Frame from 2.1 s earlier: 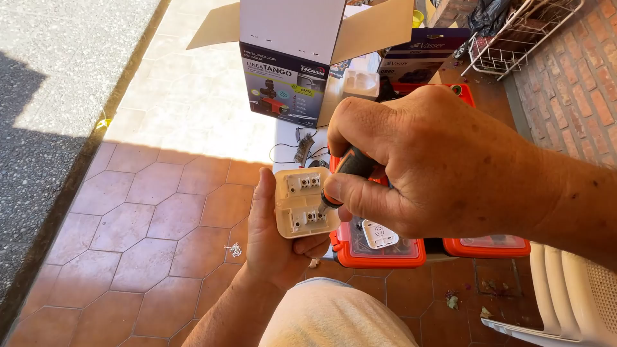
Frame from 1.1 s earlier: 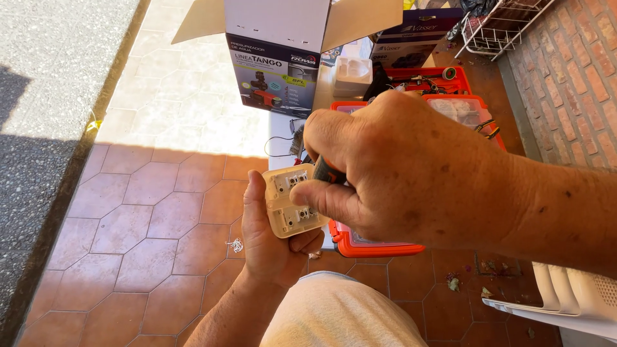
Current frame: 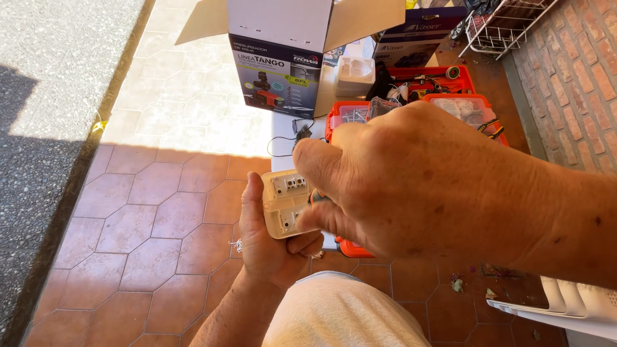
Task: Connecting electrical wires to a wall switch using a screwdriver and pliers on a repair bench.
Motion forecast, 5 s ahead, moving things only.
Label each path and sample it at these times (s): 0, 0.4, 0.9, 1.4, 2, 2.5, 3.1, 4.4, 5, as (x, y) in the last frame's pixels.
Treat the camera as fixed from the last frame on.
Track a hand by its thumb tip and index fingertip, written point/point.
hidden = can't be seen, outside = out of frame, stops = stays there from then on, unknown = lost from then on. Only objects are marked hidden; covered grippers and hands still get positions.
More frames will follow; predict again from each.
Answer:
cream-white wall switch unit: (289, 203) (288, 202) (292, 203) (290, 210) (291, 208) (292, 206) (290, 196) (287, 173) (346, 197)
black and orange screwdriver: (320, 198) (324, 184) (321, 189) (321, 194) (322, 197) (323, 189) (320, 179) (377, 116) (400, 183)
left hand: (254, 176)/(303, 193) (252, 176)/(305, 185) (253, 176)/(303, 185) (252, 181)/(302, 193) (253, 179)/(300, 195) (254, 178)/(306, 192) (255, 168)/(303, 182) (260, 144)/(303, 163) (322, 185)/(367, 192)
right hand: (304, 220)/(341, 177) (306, 220)/(316, 165) (323, 203)/(309, 171) (312, 204)/(323, 182) (329, 207)/(312, 182) (313, 206)/(312, 165) (312, 209)/(314, 157) (393, 131)/(398, 110) (405, 192)/(409, 184)

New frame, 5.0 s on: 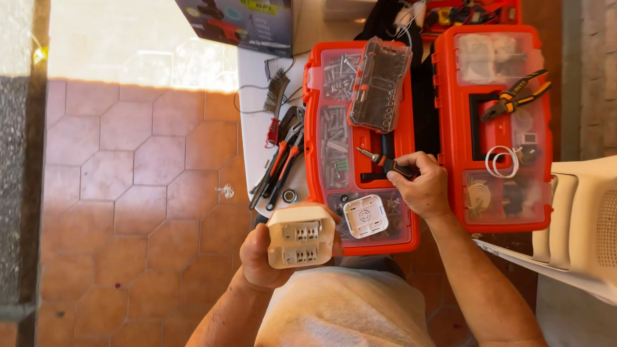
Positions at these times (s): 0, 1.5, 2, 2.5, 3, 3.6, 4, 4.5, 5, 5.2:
cream-white wall switch unit: (301, 237) (332, 226) (361, 242) (361, 228) (364, 226) (370, 243) (370, 251) (371, 261) (353, 258) (350, 257)
short white wire: hidden hidden (441, 196) (406, 206) (401, 206) (403, 222) (402, 227) (397, 233) (373, 234) (368, 231)
left hand: (263, 229)/(334, 218) (282, 238)/(355, 189) (342, 272)/(374, 203) (346, 261)/(373, 196) (352, 262)/(374, 194) (362, 280)/(379, 209) (360, 284)/(379, 217) (363, 290)/(376, 225) (335, 267)/(361, 228) (325, 261)/(356, 225)
right hand: (392, 173)/(399, 164) (372, 234)/(370, 234) (455, 186)/(451, 184) (402, 209)/(409, 200) (400, 207)/(410, 202) (401, 224)/(409, 218) (396, 233)/(403, 225) (389, 241)/(403, 232) (366, 252)/(372, 233) (365, 248)/(366, 226)

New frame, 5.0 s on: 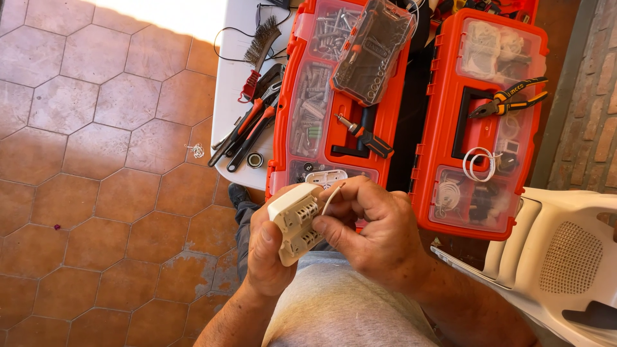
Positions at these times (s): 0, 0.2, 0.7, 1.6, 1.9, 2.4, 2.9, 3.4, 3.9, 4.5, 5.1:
cream-white wall switch unit: (297, 223) (295, 222) (292, 221) (292, 218) (292, 228) (262, 261) (193, 277) (161, 283) (154, 278) (148, 278) (171, 289)
short white wire: (327, 202) (323, 199) (310, 194) (309, 199) (316, 208) hidden hidden hidden hidden hidden hidden
left hand: (271, 226)/(316, 195) (263, 219)/(312, 191) (257, 204)/(309, 198) (260, 190)/(302, 189) (264, 211)/(311, 200) (219, 268)/(282, 233) (166, 238)/(219, 285) (132, 246)/(191, 282) (129, 241)/(181, 281) (133, 239)/(190, 267) (175, 231)/(184, 275)
right hand: (314, 221)/(325, 200) (315, 218)/(322, 193) (304, 217)/(314, 180) (301, 213)/(316, 188) (303, 233)/(318, 212) (290, 268)/(296, 271) (180, 307)/(200, 309) (147, 312)/(165, 317) (140, 285)/(164, 301) (123, 298)/(150, 311) (140, 301)/(170, 310)

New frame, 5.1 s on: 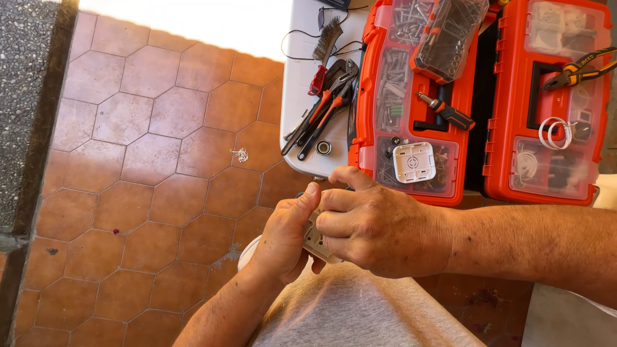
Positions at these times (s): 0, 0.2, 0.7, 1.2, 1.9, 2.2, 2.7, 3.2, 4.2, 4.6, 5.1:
cream-white wall switch unit: (317, 234) (319, 237) (319, 210) (317, 188) (309, 182) (301, 175) (283, 176) (307, 174) (293, 181) stops
black and orange screwdriver: (446, 112) (446, 112) (446, 112) (446, 112) (446, 112) (446, 112) (446, 112) (444, 109) (368, 210) (364, 209) (356, 210)
short white wire: hidden hidden hidden (331, 183) (321, 172) (319, 153) (295, 161) (322, 158) (309, 162) stops
left hand: (317, 183)/(326, 223) (320, 185)/(334, 220) (287, 177)/(338, 192) (329, 200)/(326, 171) (315, 181)/(312, 156) (308, 175)/(304, 149) (289, 177)/(283, 156) (309, 181)/(306, 151) (318, 199)/(281, 153) (318, 201)/(282, 156) (312, 199)/(278, 156)
right hand: (321, 228)/(337, 241) (325, 230)/(343, 243) (328, 200)/(338, 212) (339, 166)/(332, 170) (323, 155)/(327, 165) (339, 144)/(311, 136) (458, 151)/(466, 141) (446, 120)/(454, 106) (377, 228)/(384, 211) (377, 223)/(377, 216) (371, 221)/(361, 213)

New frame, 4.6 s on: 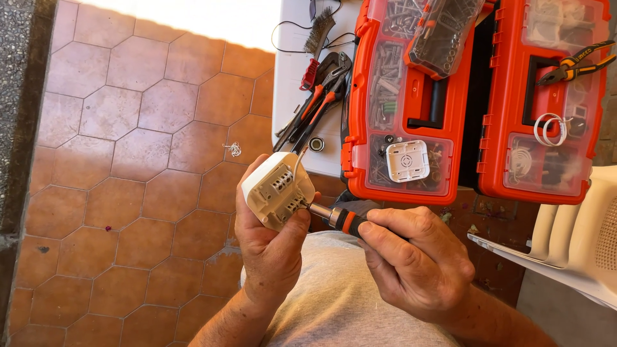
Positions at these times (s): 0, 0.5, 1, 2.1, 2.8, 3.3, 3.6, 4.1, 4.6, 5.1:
cream-white wall switch unit: (278, 191) (275, 191) (265, 195) (246, 209) (265, 204) (265, 200) (261, 195) (252, 191) stops
black and orange screwdriver: (349, 222) (340, 222) (322, 231) (313, 265) (331, 238) (324, 224) (318, 220) (309, 214) (310, 211) (321, 207)
short white wire: (296, 169) (296, 171) (286, 173) (262, 184) (286, 180) (286, 175) (281, 172) (272, 171) (270, 165) (275, 162)
left hand: (304, 208)/(267, 161) (298, 207)/(263, 161) (289, 210)/(252, 165) (278, 229)/(232, 179) (294, 221)/(250, 175) (293, 222)/(252, 171) (287, 218)/(247, 167) (276, 214)/(238, 163) (274, 211)/(235, 162) (278, 207)/(237, 162)
right hand: (363, 234)/(363, 228) (357, 233)/(346, 225) (323, 260)/(334, 223) (328, 275)/(351, 270) (319, 243)/(333, 212) (326, 225)/(338, 218) (331, 210)/(334, 219) (292, 219)/(328, 219) (320, 201)/(320, 203) (310, 215)/(334, 218)

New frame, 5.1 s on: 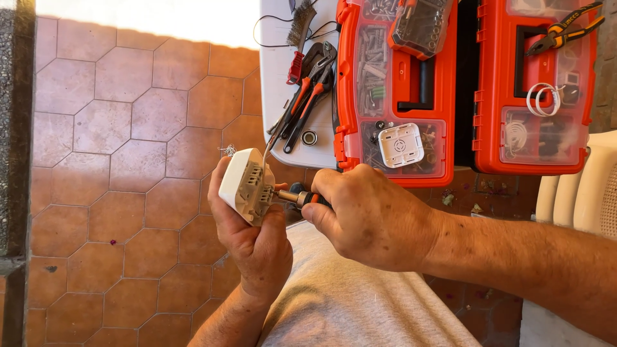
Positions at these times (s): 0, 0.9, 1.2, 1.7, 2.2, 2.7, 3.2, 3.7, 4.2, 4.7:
cream-white wall switch unit: (247, 187) (249, 206) (249, 209) (245, 213) (247, 218) (246, 219) (233, 219) (235, 216) (231, 211) (233, 211)
black and orange screwdriver: (314, 200) (307, 216) (307, 222) (304, 224) (307, 227) (318, 225) (301, 221) (311, 220) (295, 212) (301, 215)
short white wire: (264, 159) (253, 175) (253, 178) (251, 183) (259, 191) (260, 192) (245, 189) (250, 185) (242, 179) (249, 179)
left hand: (273, 204)/(226, 163) (198, 190)/(270, 180) (197, 193)/(268, 183) (195, 206)/(263, 181) (203, 215)/(268, 186) (209, 223)/(261, 186) (189, 224)/(251, 187) (196, 222)/(250, 181) (191, 213)/(251, 179) (198, 215)/(248, 179)
right hand: (305, 209)/(330, 211) (334, 210)/(331, 227) (336, 220)/(334, 234) (334, 218)/(333, 240) (338, 232)/(334, 236) (315, 227)/(321, 235) (316, 208)/(314, 207) (310, 230)/(323, 229) (314, 198)/(302, 194) (306, 222)/(322, 221)

